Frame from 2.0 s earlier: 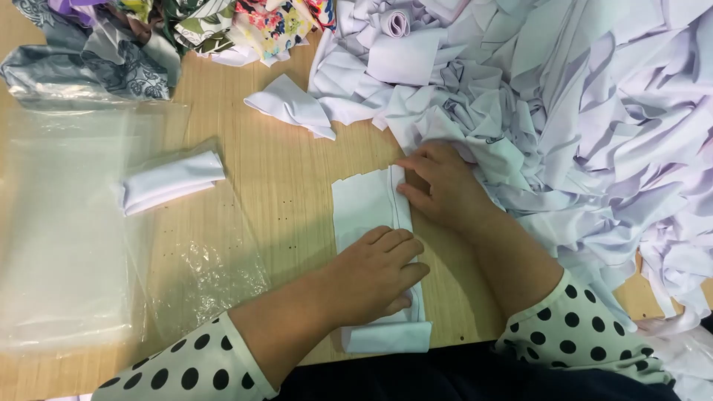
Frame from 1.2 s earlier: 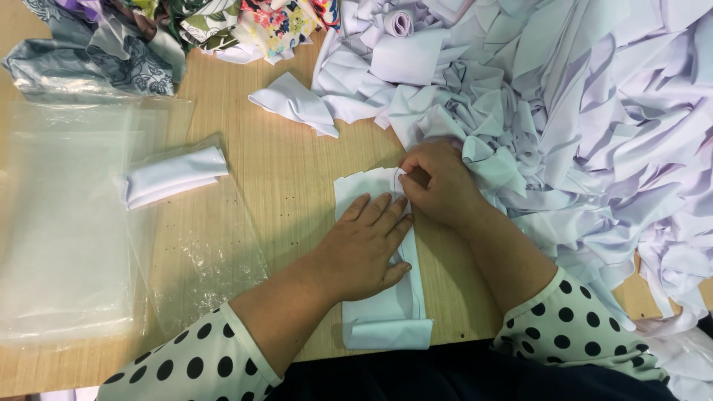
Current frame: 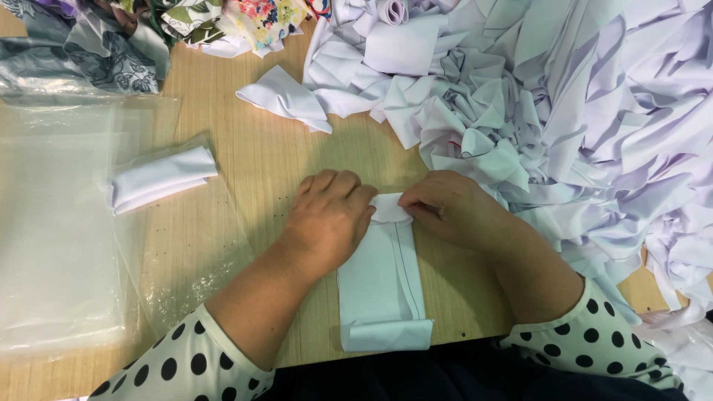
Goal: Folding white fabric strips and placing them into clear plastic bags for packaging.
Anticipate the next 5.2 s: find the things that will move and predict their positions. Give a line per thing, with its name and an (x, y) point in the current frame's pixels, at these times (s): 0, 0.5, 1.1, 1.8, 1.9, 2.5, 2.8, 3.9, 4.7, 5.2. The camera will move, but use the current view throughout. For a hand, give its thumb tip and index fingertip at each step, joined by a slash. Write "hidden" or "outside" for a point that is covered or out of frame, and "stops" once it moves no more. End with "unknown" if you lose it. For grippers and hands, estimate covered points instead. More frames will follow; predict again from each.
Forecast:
white fabric strip: (381, 272) (380, 276) (379, 265) (377, 268) (377, 267) (377, 269) (378, 270) (378, 271) (373, 251) (374, 251)
left hand: (367, 210)/(367, 195) (359, 214)/(360, 210) (386, 215)/(385, 222) (400, 305)/(408, 259) (399, 305)/(409, 256) (398, 307)/(402, 251) (397, 306)/(401, 252) (363, 220)/(362, 207) (419, 323)/(431, 268) (408, 316)/(418, 257)
right hand: (409, 211)/(403, 208) (408, 215)/(400, 194) (407, 200)/(408, 198) (410, 204)/(411, 206) (410, 208)/(411, 208) (412, 223)/(410, 217) (413, 228)/(410, 224) (405, 221)/(407, 212) (403, 199)/(402, 197) (403, 200)/(405, 195)

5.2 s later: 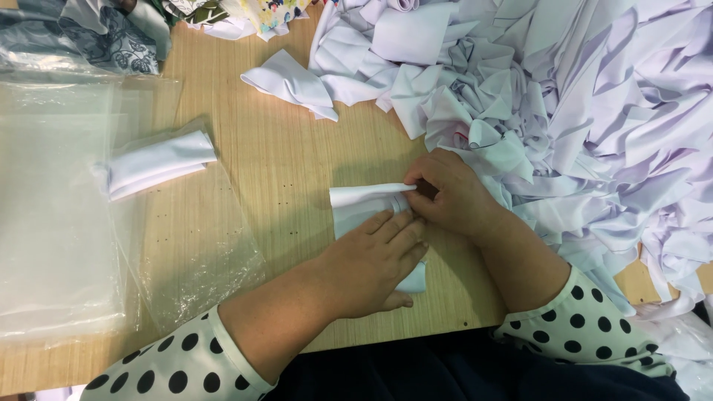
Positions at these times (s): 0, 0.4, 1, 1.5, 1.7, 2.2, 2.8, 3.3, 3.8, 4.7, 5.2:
left hand: (411, 304)/(421, 246) (408, 296)/(408, 230) (400, 300)/(402, 234) (400, 250)/(392, 228) (416, 297)/(421, 257) (411, 264)/(403, 253) (418, 250)/(419, 249) (414, 243)/(405, 245) (398, 249)/(399, 250) (400, 264)/(399, 258) (397, 267)/(403, 258)
right hand: (407, 190)/(410, 185) (406, 187)/(410, 184) (412, 209)/(413, 207) (415, 216)/(411, 209) (416, 217)/(410, 212) (413, 213)/(409, 210) (405, 212)/(412, 202) (424, 213)/(427, 208) (416, 276)/(420, 256) (412, 290)/(416, 276) (418, 284)/(417, 275)

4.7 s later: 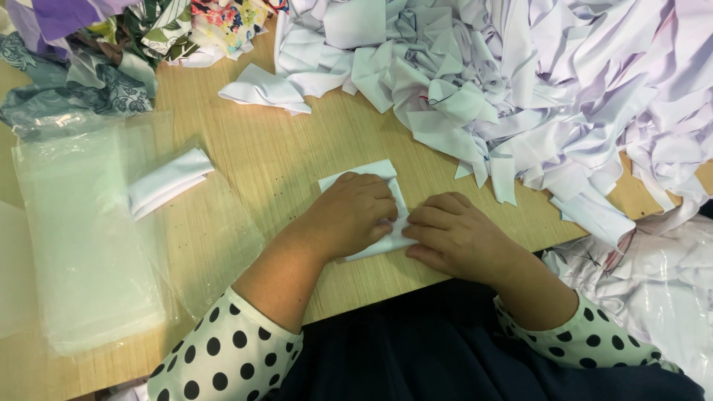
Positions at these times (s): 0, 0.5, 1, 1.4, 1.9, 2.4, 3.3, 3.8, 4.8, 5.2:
white fabric strip: (367, 211) (365, 211) (363, 201) (363, 199) (365, 198) (364, 194) (353, 163) (352, 165) (351, 171) (356, 183)
left hand: (389, 225)/(388, 221) (385, 228)/(391, 220) (385, 207)/(398, 192) (373, 213)/(397, 177) (372, 214)/(388, 191) (376, 216)/(376, 220) (377, 213)/(393, 200) (373, 204)/(389, 178) (373, 215)/(378, 158) (376, 218)/(377, 158)
right hand: (405, 246)/(406, 233) (410, 241)/(408, 233) (409, 211)/(399, 205) (405, 204)/(402, 194) (398, 203)/(399, 198) (396, 198)/(393, 195) (379, 125)/(375, 107) (368, 98)/(359, 92) (362, 104)/(360, 99) (380, 133)/(367, 127)

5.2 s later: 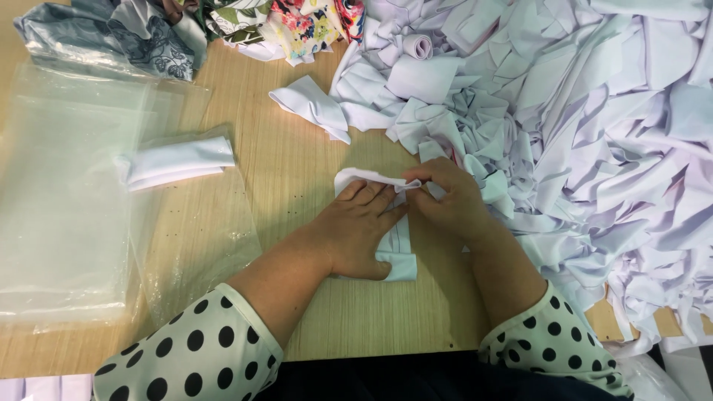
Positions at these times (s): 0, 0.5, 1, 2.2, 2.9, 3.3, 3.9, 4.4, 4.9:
white fabric strip: (374, 226) (379, 227) (378, 227) (377, 230) (379, 234) (377, 240) (380, 244) stops
left hand: (387, 269)/(402, 208) (392, 255)/(397, 208) (373, 215)/(374, 207) (347, 195)/(350, 180) (359, 198)/(363, 194) (351, 199)/(363, 194) (345, 210)/(359, 211) (347, 214)/(361, 218) (375, 225)/(393, 234)
right hand: (413, 186)/(405, 177) (410, 204)/(408, 201) (406, 210)/(407, 208) (408, 205)/(407, 195) (407, 209)/(404, 179) (406, 211)/(406, 204) (412, 216)/(408, 215) (414, 223)/(410, 224) (418, 227)/(413, 229)

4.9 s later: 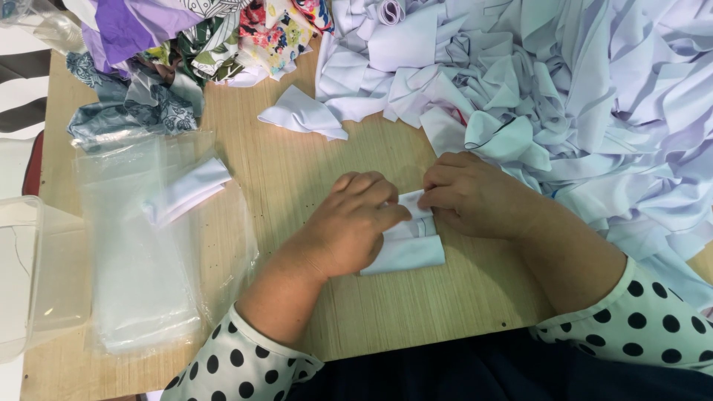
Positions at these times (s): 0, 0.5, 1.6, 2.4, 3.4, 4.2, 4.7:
left hand: (376, 217)/(400, 221) (412, 241)/(423, 232) (413, 236)/(410, 233) (407, 237)/(410, 211) (404, 230)/(396, 217) (375, 243)/(373, 241) (373, 259)/(376, 259)
right hand: (436, 204)/(431, 207) (432, 208)/(430, 209) (427, 210)/(426, 200) (427, 211)/(428, 202) (423, 222)/(424, 213) (434, 228)/(423, 226) (439, 245)/(428, 240)

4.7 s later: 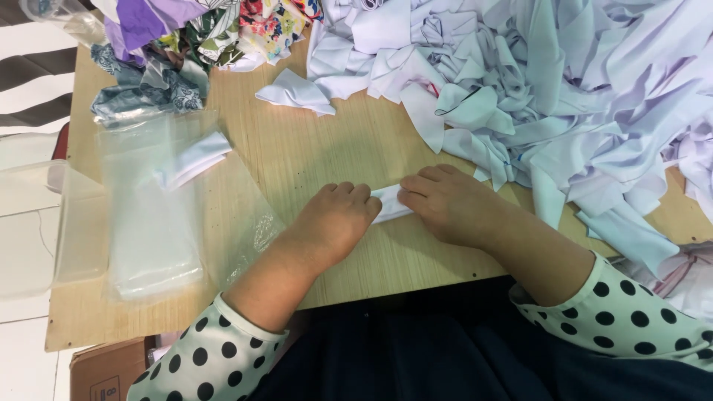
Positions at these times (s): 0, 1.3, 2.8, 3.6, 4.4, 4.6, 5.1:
white fabric strip: (385, 204) (392, 255) (422, 288) (333, 315) (351, 282) (351, 282) (345, 284)
clear plastic bag containing folded white fabric: (221, 202) (221, 202) (282, 223) (292, 221) stops
left hand: (355, 217)/(358, 217) (396, 308)/(394, 267) (306, 293)/(312, 295) (322, 279)/(320, 276) (326, 290)/(321, 285) (324, 291)/(321, 288) (314, 287)/(314, 287)
right hand: (417, 207)/(409, 203) (389, 313)/(389, 258) (434, 290)/(426, 291) (344, 305)/(338, 312) (355, 289)/(351, 281) (350, 296)/(344, 286) (339, 297)/(326, 285)

